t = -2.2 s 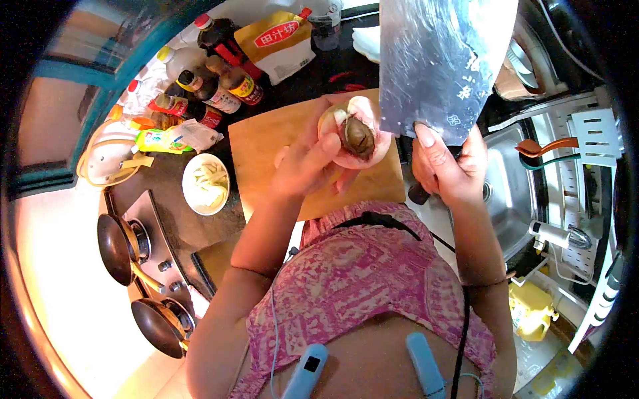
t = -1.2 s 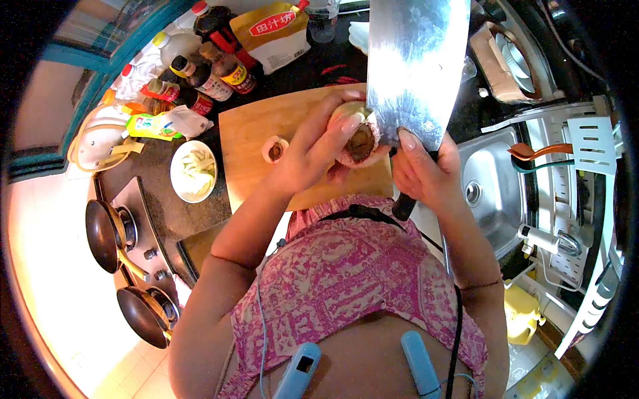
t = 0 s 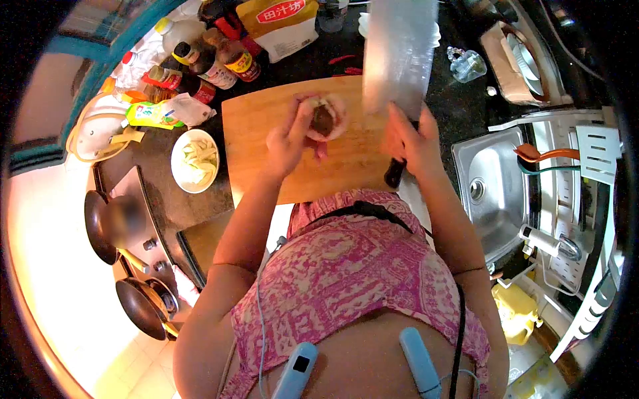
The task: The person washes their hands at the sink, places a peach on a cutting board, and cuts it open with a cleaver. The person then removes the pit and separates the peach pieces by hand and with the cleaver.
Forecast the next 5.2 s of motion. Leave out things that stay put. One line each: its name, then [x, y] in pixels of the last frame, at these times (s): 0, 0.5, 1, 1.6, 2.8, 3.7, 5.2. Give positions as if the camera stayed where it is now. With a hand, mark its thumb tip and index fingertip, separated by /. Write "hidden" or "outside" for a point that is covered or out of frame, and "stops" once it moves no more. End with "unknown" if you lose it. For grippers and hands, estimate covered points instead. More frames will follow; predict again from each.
steel cleaver with black handle: [397, 75] [357, 116] [328, 102] [328, 102] [390, 82] [370, 93] [402, 88]
peach half with dark pit: [323, 118] [324, 133] [341, 151] [307, 128] [320, 128] [332, 115] [354, 109]
left hand: [307, 107]/[323, 100] [316, 127]/[317, 106] [337, 134]/[333, 117] [287, 110]/[327, 107] [318, 130]/[327, 104] [340, 138]/[321, 83] [376, 125]/[353, 90]
right hand: [391, 111]/[391, 112] [368, 152]/[366, 132] [348, 145]/[345, 111] [368, 126]/[363, 120] [413, 137]/[411, 129] [413, 144]/[405, 130] [415, 142]/[411, 128]

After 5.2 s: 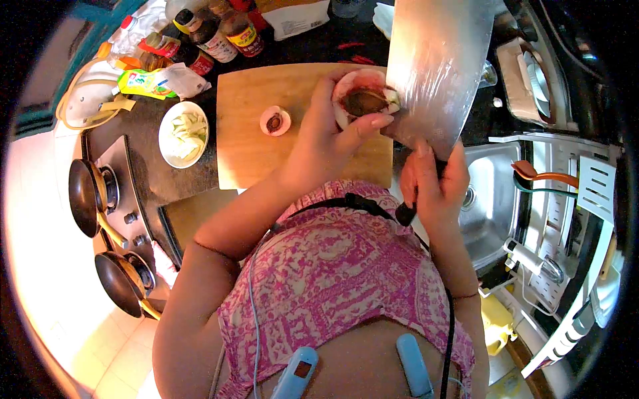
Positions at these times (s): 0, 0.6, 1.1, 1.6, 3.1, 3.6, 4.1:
steel cleaver with black handle: [435, 90] [449, 96] [449, 101] [441, 87] [396, 73] [402, 84] [368, 97]
peach half with dark pit: [364, 101] [373, 91] [380, 93] [378, 93] [361, 98] [321, 98] [345, 115]
left hand: [386, 121]/[366, 80] [391, 103]/[384, 79] [399, 105]/[382, 74] [397, 113]/[386, 77] [369, 120]/[356, 91] [335, 110]/[321, 90] [355, 124]/[350, 102]
right hand: [424, 146]/[422, 130] [437, 148]/[431, 133] [438, 141]/[435, 130] [433, 133]/[428, 118] [397, 120]/[400, 104] [403, 119]/[408, 107] [384, 139]/[378, 115]

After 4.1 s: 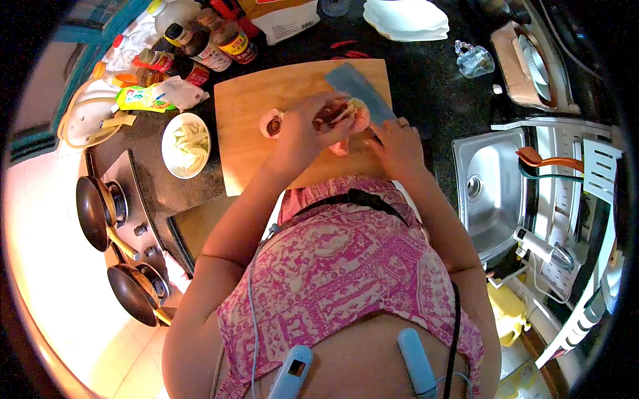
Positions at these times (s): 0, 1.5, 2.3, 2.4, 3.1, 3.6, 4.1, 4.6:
peach half with dark pit: [340, 116] [345, 127] [294, 117] [294, 120] [324, 120] [333, 126] [331, 126] [276, 110]
pink peach wedge: hidden [388, 128] [340, 113] [339, 113] hidden hidden hidden [338, 122]
pale peach piece: hidden hidden hidden hidden hidden [351, 150] [359, 151] [379, 146]
left hand: [351, 124]/[344, 102] [358, 131]/[346, 114] [287, 110]/[297, 102] [289, 113]/[296, 103] [339, 121]/[311, 103] [346, 134]/[326, 108] [339, 134]/[337, 120] [253, 92]/[286, 89]
right hand: [383, 136]/[375, 112] [369, 141]/[373, 109] [332, 120]/[337, 106] [332, 119]/[339, 103] [330, 149]/[333, 113] [338, 163]/[349, 124] [350, 166]/[346, 130] [399, 112]/[349, 108]

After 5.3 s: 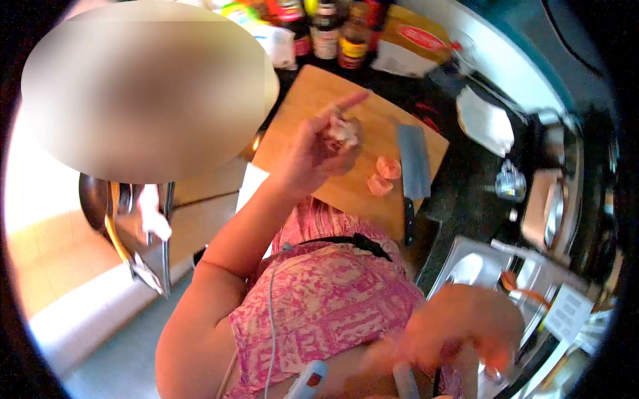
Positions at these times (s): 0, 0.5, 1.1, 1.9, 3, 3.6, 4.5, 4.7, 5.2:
steel cleaver with black handle: [413, 168] [413, 168] [413, 168] [416, 166] [491, 167] [485, 171] [501, 181] stops
round peach half with split pit: [339, 134] [339, 134] [339, 134] [341, 137] [410, 130] [400, 133] [400, 159] stops
left hand: [333, 111]/[365, 99] [245, 247]/[248, 251] [201, 265]/[208, 266] [333, 139]/[351, 119] [405, 166]/[421, 97] [399, 171]/[411, 100] [400, 204]/[408, 122] [398, 203]/[406, 123] [403, 198]/[414, 124]
right hand: [497, 355]/[389, 346] [387, 208]/[378, 204] [347, 204]/[346, 204] [405, 214]/[419, 197] [450, 199]/[447, 193] [454, 203]/[449, 193] [447, 208]/[447, 206] [447, 203]/[448, 198] [439, 200]/[441, 197]

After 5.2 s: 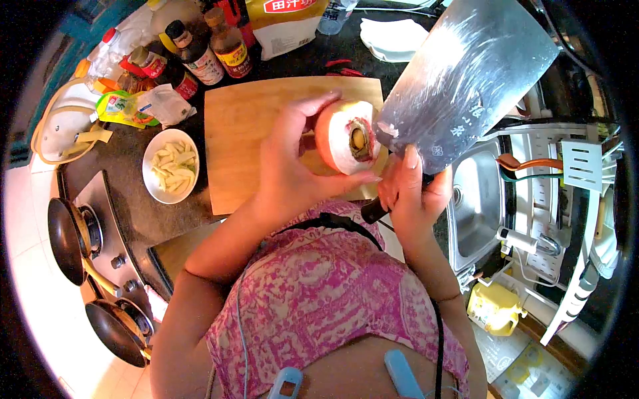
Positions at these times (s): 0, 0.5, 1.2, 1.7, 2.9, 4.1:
steel cleaver with black handle: [459, 90] [421, 81] [447, 92] [447, 84] [450, 97] [452, 101]
round peach half with split pit: [348, 137] [337, 136] [334, 133] [342, 146] [345, 145] [331, 140]
left hand: [371, 178]/[333, 96] [356, 178]/[340, 100] [353, 171]/[333, 106] [339, 168]/[341, 102] [329, 143]/[333, 112] [343, 153]/[334, 114]
right hand: [409, 156]/[409, 151] [395, 141]/[387, 138] [383, 151]/[380, 142] [409, 147]/[405, 137] [379, 157]/[379, 145] [392, 163]/[397, 149]

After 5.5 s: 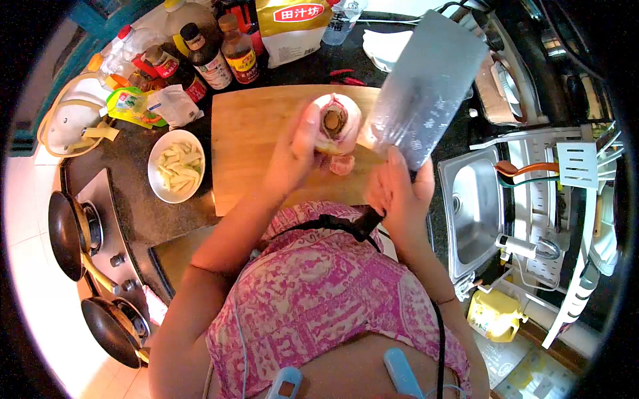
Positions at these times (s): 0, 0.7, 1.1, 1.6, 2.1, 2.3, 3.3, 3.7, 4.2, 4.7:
steel cleaver with black handle: [421, 98] [444, 100] [439, 103] [436, 98] [424, 97] [427, 103] [452, 109] [434, 105] [448, 103] [448, 96]
round peach half with split pit: [334, 123] [341, 145] [343, 149] [346, 147] [340, 144] [346, 133] [349, 148] [345, 148] [343, 139] [335, 138]
left hand: [321, 114]/[329, 105] [320, 125]/[337, 109] [325, 132]/[346, 121] [324, 125]/[346, 127] [318, 122]/[343, 125] [348, 135]/[344, 109] [330, 129]/[352, 125] [328, 119]/[351, 135] [336, 135]/[333, 102] [303, 105]/[338, 106]
right hand: [396, 150]/[391, 146] [391, 160]/[384, 169] [383, 161]/[383, 157] [385, 155]/[374, 149] [380, 153]/[377, 159] [383, 146]/[380, 145] [384, 169]/[388, 162] [390, 158]/[390, 156] [391, 158]/[393, 143] [395, 160]/[400, 144]

